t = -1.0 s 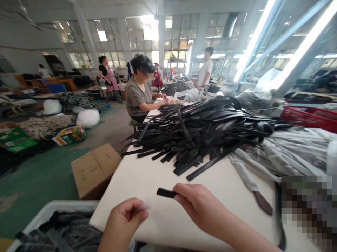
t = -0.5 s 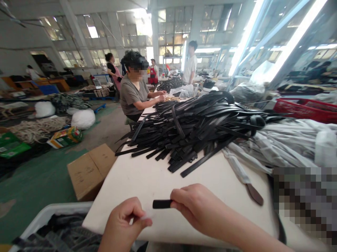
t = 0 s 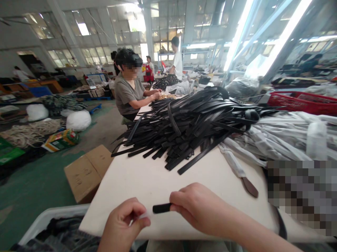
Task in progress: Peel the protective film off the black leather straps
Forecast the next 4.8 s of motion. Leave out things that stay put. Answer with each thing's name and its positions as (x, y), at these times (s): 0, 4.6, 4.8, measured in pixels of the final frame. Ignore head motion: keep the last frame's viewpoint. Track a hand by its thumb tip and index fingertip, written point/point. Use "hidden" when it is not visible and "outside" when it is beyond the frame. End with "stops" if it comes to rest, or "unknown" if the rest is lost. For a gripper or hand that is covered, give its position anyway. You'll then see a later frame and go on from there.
black leather strap: (165, 208) (172, 250) outside
left hand: (148, 217)/(144, 219) outside/(153, 233) outside/(144, 248)

